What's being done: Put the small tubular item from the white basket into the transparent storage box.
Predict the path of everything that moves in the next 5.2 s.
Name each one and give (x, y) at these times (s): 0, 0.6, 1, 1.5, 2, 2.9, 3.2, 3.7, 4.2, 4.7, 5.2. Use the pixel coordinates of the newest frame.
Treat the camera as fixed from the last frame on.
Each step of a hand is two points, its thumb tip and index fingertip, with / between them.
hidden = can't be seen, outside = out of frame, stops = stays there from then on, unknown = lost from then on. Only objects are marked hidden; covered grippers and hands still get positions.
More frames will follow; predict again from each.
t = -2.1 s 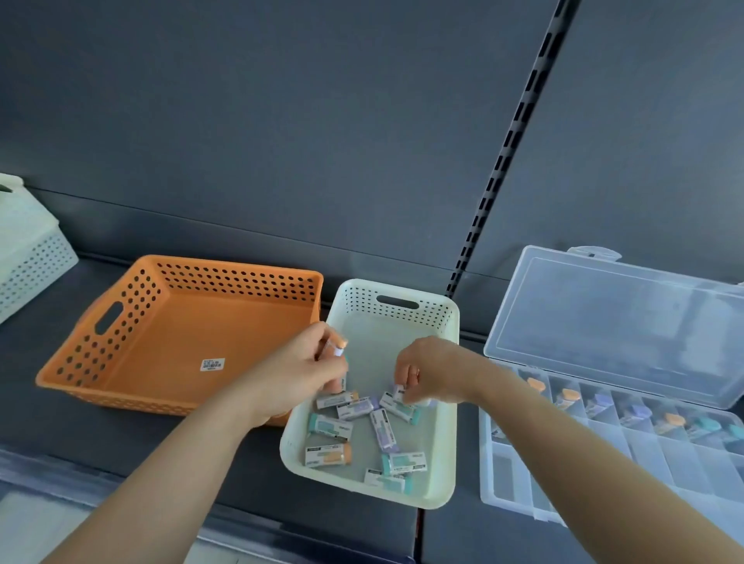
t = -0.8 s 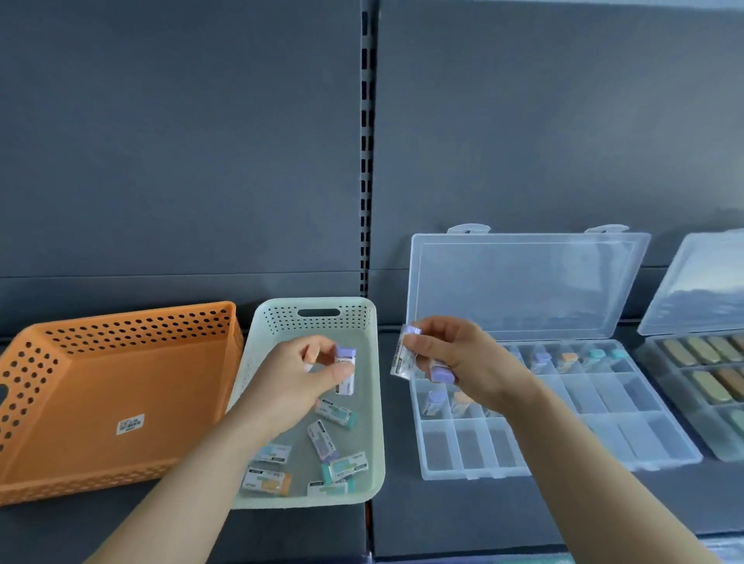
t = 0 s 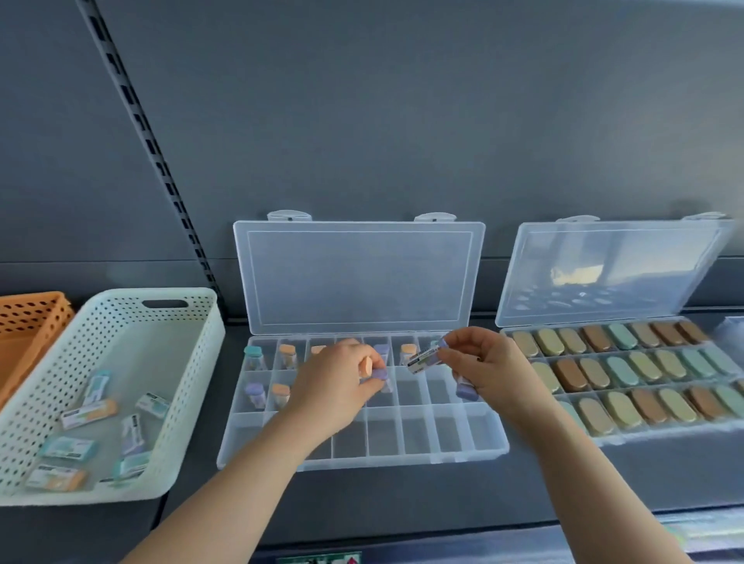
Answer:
orange-capped tube: (366, 367) (375, 376) (358, 365) (412, 361) (447, 368) (441, 387) stops
purple-capped tube: (427, 357) (417, 386) (411, 391) stops
purple-capped tube: (466, 388) (448, 374) (435, 375) (483, 377) (515, 369) (475, 385) (472, 388) stops
purple-capped tube: (133, 434) (133, 434) (133, 434) (133, 434) (133, 434) (133, 434) (133, 434) (133, 434) (133, 434) (70, 415) outside
teal-capped tube: (153, 405) (153, 405) (153, 405) (153, 405) (153, 405) (153, 405) (153, 405) (153, 405) (153, 405) (148, 407) (98, 377)
left hand: (388, 367)/(384, 366) (390, 378)/(388, 366) (397, 375)/(387, 352) (414, 349)/(419, 346) (457, 367)/(459, 368) (457, 374)/(451, 360) (457, 371)/(446, 353) (323, 371)/(315, 358) (131, 448)/(146, 401) (63, 417)/(57, 406) outside
right hand: (439, 344)/(437, 351) (418, 371)/(416, 372) (408, 379)/(410, 363) (470, 367)/(456, 347) (502, 359)/(490, 338) (474, 373)/(463, 366) (467, 376)/(456, 366) (373, 353)/(364, 332) (153, 365)/(146, 348) (154, 402)/(161, 387) (102, 390)/(73, 391)

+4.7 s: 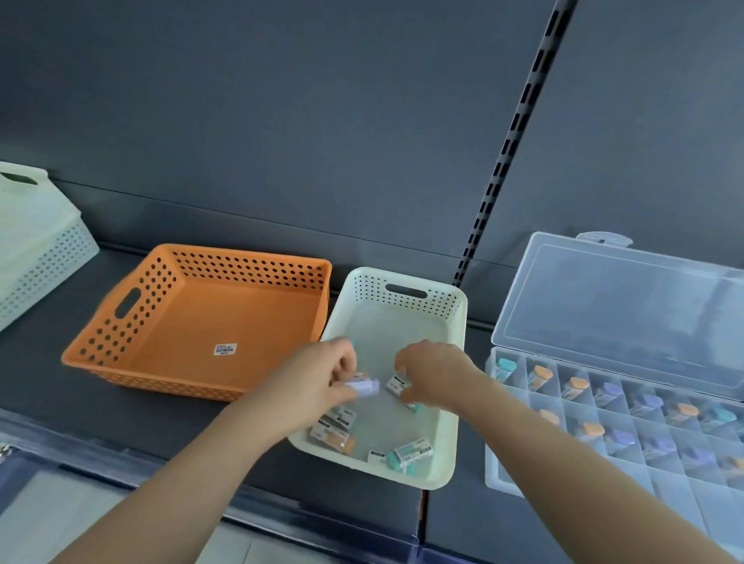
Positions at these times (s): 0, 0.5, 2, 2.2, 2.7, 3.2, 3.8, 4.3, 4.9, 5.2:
orange-capped tube: (350, 380) (350, 380) (513, 423) (532, 451) (514, 459) (506, 467) (517, 467) (510, 465) stops
purple-capped tube: (360, 386) (286, 343) (477, 385) (514, 424) (510, 443) (507, 447) (522, 450) (525, 433) (646, 476) (634, 469)
teal-capped tube: (403, 392) (362, 350) (659, 423) (689, 445) (669, 452) (570, 453) (575, 458) (661, 459) (719, 487) (731, 493)
teal-capped tube: (348, 357) (348, 357) (608, 421) (628, 446) (598, 458) (552, 474) (557, 476) stops
left hand: (364, 389)/(358, 376) (297, 349)/(300, 347) (520, 419)/(525, 411) (538, 446)/(535, 451) (518, 451)/(516, 451) (525, 456)/(517, 455) (522, 449)/(530, 469) (584, 460)/(552, 420) (642, 472)/(649, 472) (634, 463)/(634, 467)
right hand: (406, 387)/(407, 373) (362, 363)/(336, 356) (592, 422)/(599, 428) (641, 452)/(630, 441) (608, 459)/(620, 452) (556, 466)/(556, 459) (558, 469)/(563, 465) (605, 463)/(607, 446) (703, 488)/(697, 465) (724, 487)/(714, 474)

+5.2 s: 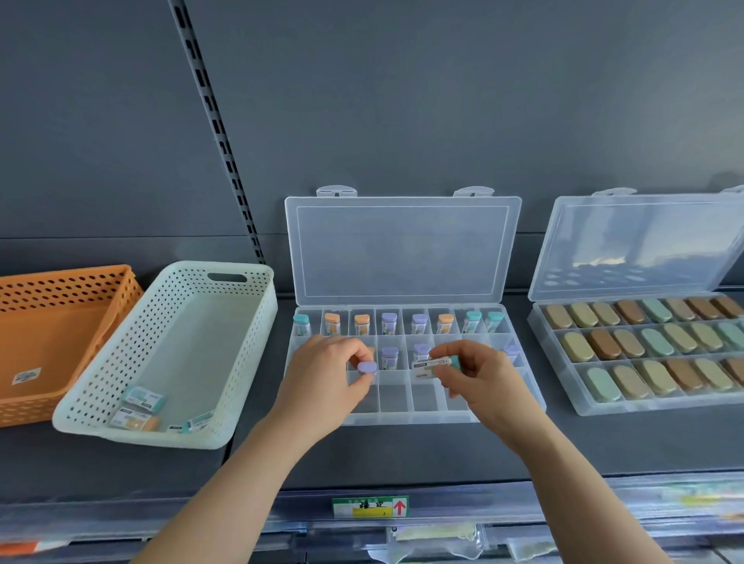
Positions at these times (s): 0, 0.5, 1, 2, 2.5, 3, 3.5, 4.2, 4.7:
purple-capped tube: (366, 370) (364, 394) stops
teal-capped tube: (436, 366) (413, 377) (391, 394) stops
teal-capped tube: (144, 399) (144, 399) (144, 399) (144, 399) (144, 399) (144, 399) (139, 402) (184, 381) (182, 363)
orange-capped tube: (135, 421) (135, 421) (135, 421) (135, 421) (135, 421) (135, 421) (135, 421) (126, 427) (167, 404)
teal-capped tube: (199, 422) (199, 422) (199, 422) (206, 416) (96, 387) (84, 360) (20, 361) (146, 392) (154, 384)
teal-capped tube: hidden hidden hidden (205, 438) (205, 438) (198, 448) (167, 383) (223, 371) (224, 365)
left hand: (371, 366)/(370, 369) (371, 380)/(367, 379) (377, 378)/(366, 365) (216, 429)/(222, 408) (121, 403)/(125, 382) (104, 379)/(105, 359) (46, 365)/(57, 345) (133, 432)/(145, 408) (163, 407)/(165, 391)
right hand: (437, 364)/(429, 356) (416, 376)/(417, 364) (389, 385)/(380, 371) (223, 366)/(227, 358) (180, 405)/(180, 401) (165, 431)/(171, 431) (124, 406)/(150, 393) (187, 383)/(208, 377) (170, 375)/(186, 375)

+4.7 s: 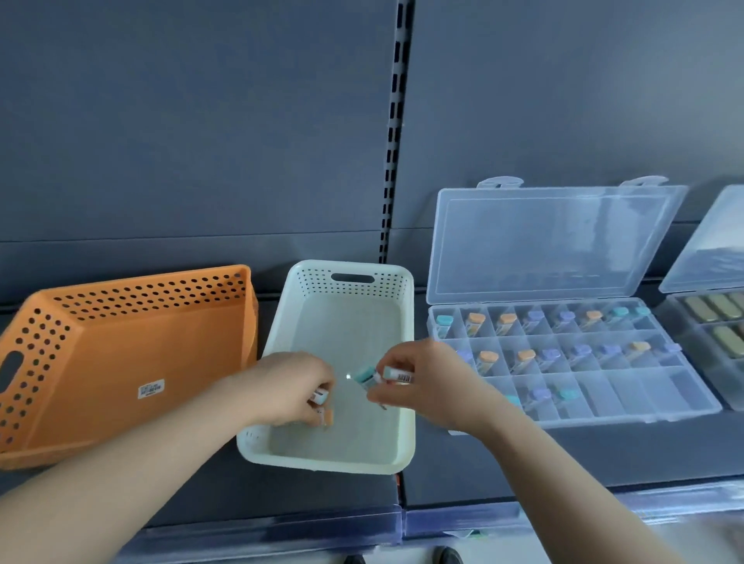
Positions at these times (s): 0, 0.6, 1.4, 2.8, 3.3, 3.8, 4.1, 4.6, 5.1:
teal-capped tube: (367, 378) (660, 322) (651, 381) (633, 396) stops
orange-capped tube: (324, 415) (614, 366) (612, 405) hidden hidden (605, 401) stops
teal-capped tube: (319, 397) (586, 354) (613, 394) (644, 383) (633, 384) (601, 387) (608, 386) (724, 362) outside
teal-capped tube: (398, 376) (698, 329) (680, 366) (693, 376) (656, 393) (667, 395) stops
left hand: (325, 419)/(322, 402) (610, 364)/(607, 359) (626, 391)/(609, 378) (650, 389)/(639, 379) (650, 396)/(631, 365) (611, 395)/(600, 380) (624, 389)/(605, 379) (702, 370)/(694, 319) (709, 380)/(690, 350)
right hand: (367, 394)/(381, 392) (675, 334)/(655, 323) (666, 376)/(669, 369) (697, 384)/(700, 367) (670, 384)/(648, 371) (662, 386)/(640, 363) (637, 384)/(624, 377) (715, 369)/(717, 339) outside

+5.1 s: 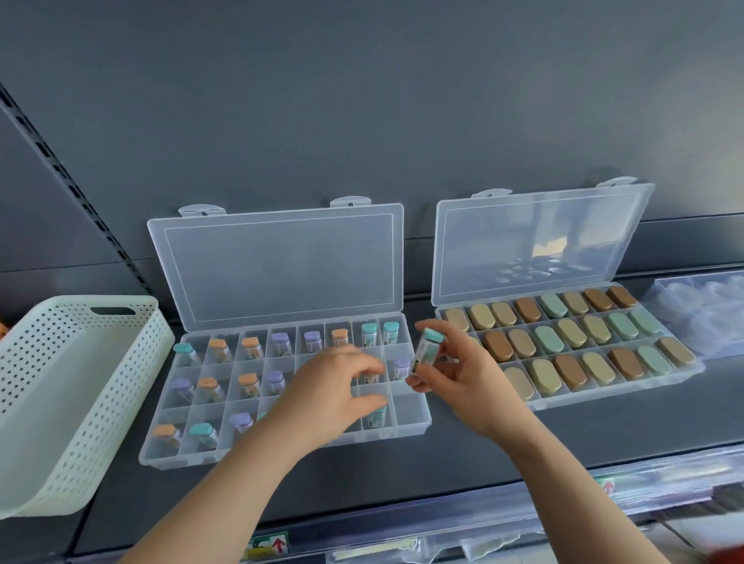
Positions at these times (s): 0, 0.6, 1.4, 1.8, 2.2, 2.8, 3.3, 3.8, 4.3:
white perforated basket: (64, 401) (64, 401) (64, 401) (64, 401) (64, 401) (9, 400) outside hidden outside
teal-capped tube: (425, 354) (413, 395) (412, 404) (398, 412) (382, 419) (382, 419) hidden hidden hidden
left hand: (388, 393)/(387, 363) (392, 393)/(392, 382) (391, 400)/(388, 379) (231, 372)/(229, 344) outside outside unknown
right hand: (415, 366)/(414, 331) (401, 387)/(393, 369) (398, 400)/(394, 378) (269, 370)/(278, 334) (72, 399)/(108, 394) (64, 409)/(55, 401) outside unknown

